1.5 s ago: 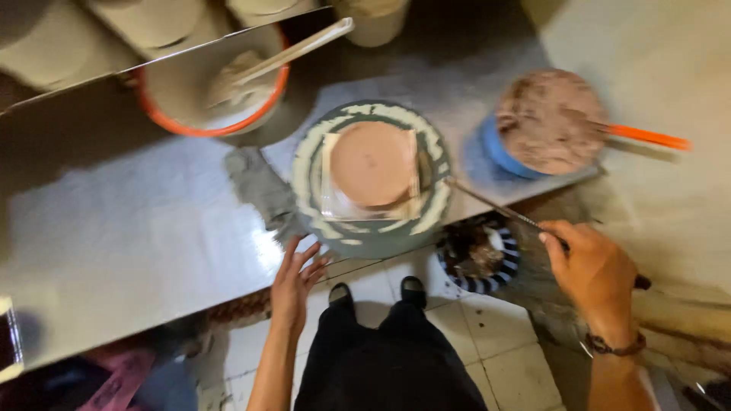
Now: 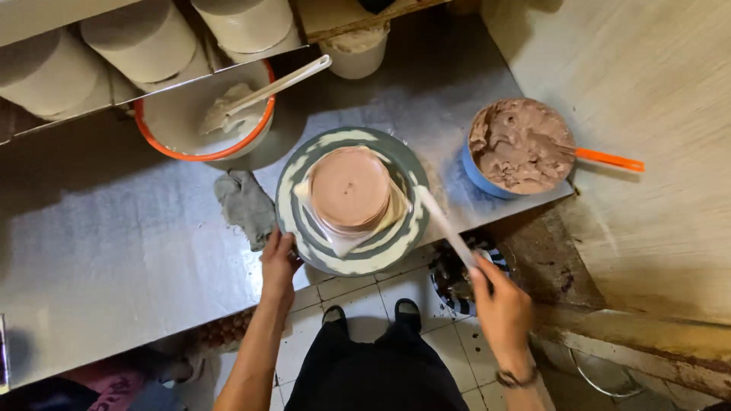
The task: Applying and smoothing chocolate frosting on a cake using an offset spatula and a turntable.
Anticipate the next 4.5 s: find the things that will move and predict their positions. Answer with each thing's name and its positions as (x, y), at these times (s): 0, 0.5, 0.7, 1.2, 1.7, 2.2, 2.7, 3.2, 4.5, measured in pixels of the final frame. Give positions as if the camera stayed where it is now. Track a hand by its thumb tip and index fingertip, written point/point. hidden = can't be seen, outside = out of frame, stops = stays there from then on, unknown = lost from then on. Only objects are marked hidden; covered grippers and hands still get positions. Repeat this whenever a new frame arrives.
long metal icing spatula with black handle: (463, 251) (437, 243) (429, 256) (425, 268) (422, 273) (420, 274) (411, 276) (524, 243) (417, 206)
left hand: (286, 233)/(286, 222) (296, 243)/(304, 244) (309, 262)/(324, 259) (307, 252)/(313, 249) (324, 259)/(331, 261) (335, 260)/(341, 264) (338, 265)/(341, 259) (330, 265)/(339, 259) (321, 257)/(326, 247)
right hand: (476, 271)/(481, 254) (446, 254)/(447, 239) (443, 273)/(443, 260) (440, 285)/(440, 273) (437, 289)/(436, 276) (436, 291)/(436, 279) (428, 293)/(428, 282) (518, 280)/(528, 250) (437, 250)/(424, 214)

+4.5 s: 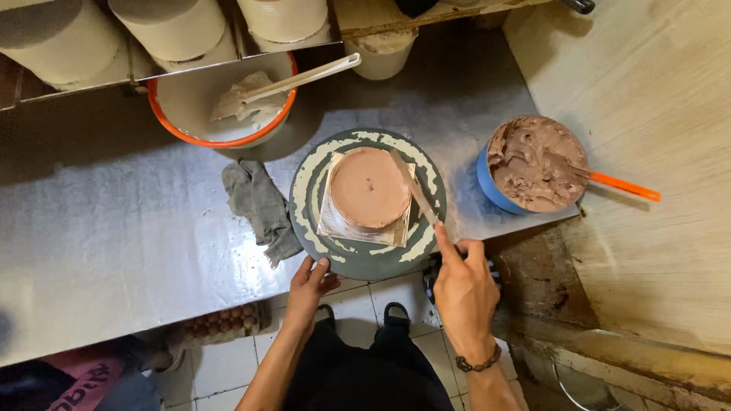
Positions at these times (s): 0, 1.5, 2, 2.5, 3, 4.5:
long metal icing spatula with black handle: (432, 218) (554, 282) (442, 224) (428, 223) (410, 227) (451, 225)
left hand: (324, 260)/(328, 251) (299, 247)/(305, 242) (311, 251)/(315, 243) (318, 254)/(325, 246) (319, 256)/(324, 244) (316, 246)/(312, 234)
right hand: (448, 264)/(439, 227) (559, 346)/(558, 304) (455, 277)/(454, 241) (441, 282)/(438, 240) (426, 280)/(423, 244) (462, 278)/(461, 242)

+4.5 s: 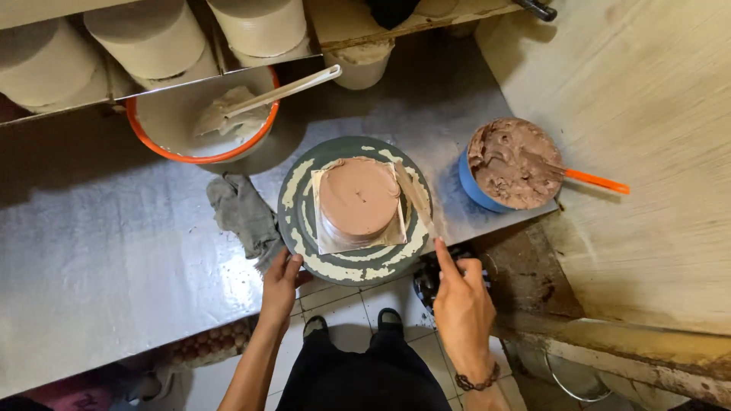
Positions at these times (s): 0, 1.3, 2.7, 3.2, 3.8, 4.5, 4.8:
long metal icing spatula with black handle: (429, 225) (497, 260) (406, 231) (375, 279) (520, 204) (486, 268) (440, 236)
left hand: (298, 254)/(294, 242) (295, 268)/(301, 263) (295, 246)/(297, 234) (293, 252)/(296, 241) (277, 265)/(288, 262) (299, 265)/(306, 260) (285, 248)/(283, 235)
right hand: (443, 276)/(439, 241) (506, 281)/(510, 262) (419, 285)/(416, 245) (419, 320)/(404, 287) (511, 249)/(519, 223) (494, 297)/(491, 279) (451, 291)/(454, 257)

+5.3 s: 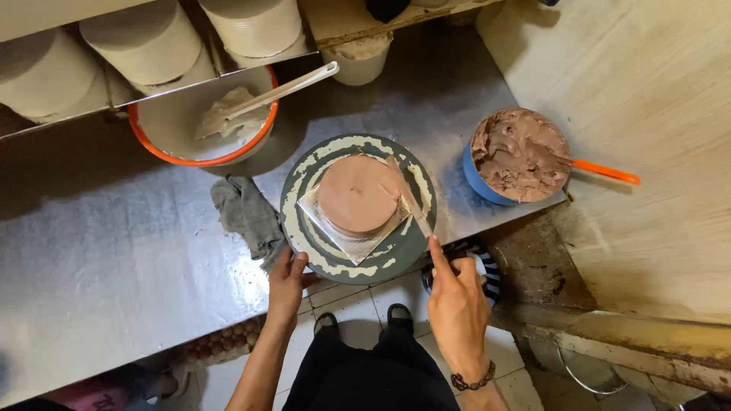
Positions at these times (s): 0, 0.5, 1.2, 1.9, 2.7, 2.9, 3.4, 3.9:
long metal icing spatula with black handle: (424, 225) (399, 224) (507, 229) (441, 221) (403, 217) (397, 221) (523, 260) (513, 206)
left hand: (303, 252)/(304, 238) (305, 254)/(304, 241) (306, 262)/(313, 259) (315, 265)/(320, 259) (317, 265)/(319, 254) (318, 266)/(320, 255) (301, 272)/(313, 266) (319, 268)/(326, 264)
right hand: (435, 275)/(432, 239) (414, 277)/(411, 241) (508, 257)/(519, 234) (452, 274)/(455, 239) (418, 268)/(414, 232) (412, 270)/(407, 235) (512, 279)/(508, 256) (513, 258)/(518, 220)

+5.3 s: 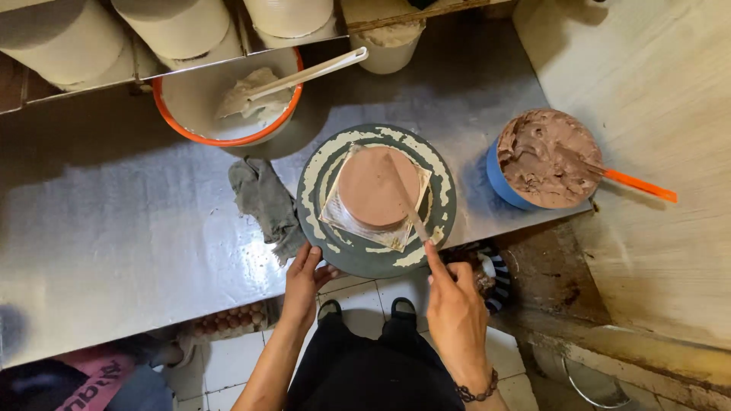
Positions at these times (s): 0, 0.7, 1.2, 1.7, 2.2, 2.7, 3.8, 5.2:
long metal icing spatula with black handle: (419, 226) (510, 240) (500, 272) (446, 231) (430, 230) (491, 292) (465, 189) (470, 193)
grey cleaning cloth: (266, 203) (266, 203) (266, 203) (266, 203) (266, 203) (266, 203) (340, 292) (434, 330)
left hand: (316, 248)/(319, 235) (309, 268)/(320, 259) (296, 233)/(298, 227) (309, 236)/(311, 220) (312, 240)/(313, 226) (291, 251)/(296, 240) (349, 315)/(348, 308) (411, 313)/(426, 316)
right hand: (432, 280)/(428, 241) (521, 273)/(532, 251) (507, 329)/(511, 294) (460, 288)/(459, 249) (440, 285)/(438, 249) (496, 300)/(485, 272) (478, 231)/(477, 203) (450, 342)/(443, 316)

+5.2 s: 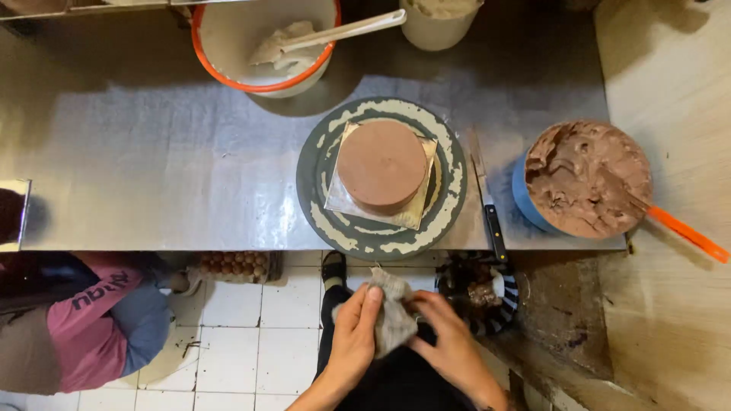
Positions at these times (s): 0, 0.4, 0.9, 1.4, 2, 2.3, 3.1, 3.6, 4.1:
grey cleaning cloth: (389, 312) (425, 323) (430, 243) (399, 234) (409, 209) hidden hidden hidden hidden
left hand: (376, 290)/(392, 299) (320, 259)/(310, 248) (331, 223)/(321, 207) (352, 223)/(335, 212) (326, 212)/(332, 210) (338, 223)/(342, 222) (324, 213)/(325, 208) (360, 239)/(361, 229) (341, 220)/(343, 220)
right hand: (413, 332)/(413, 304) (445, 321)/(447, 316) (426, 215)/(435, 201) (400, 225)/(401, 203) (406, 221)/(407, 195) (384, 235)/(386, 205) (402, 228)/(400, 202) (365, 249)/(365, 214) (394, 238)/(394, 207)

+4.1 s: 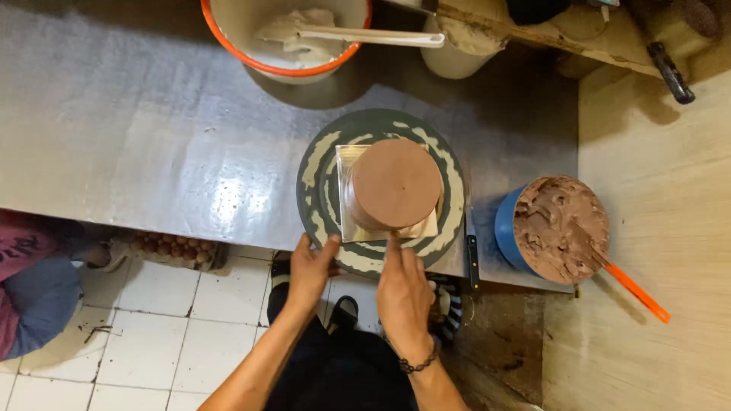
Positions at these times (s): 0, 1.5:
left hand: (335, 235)/(333, 233) (314, 206)/(317, 199)

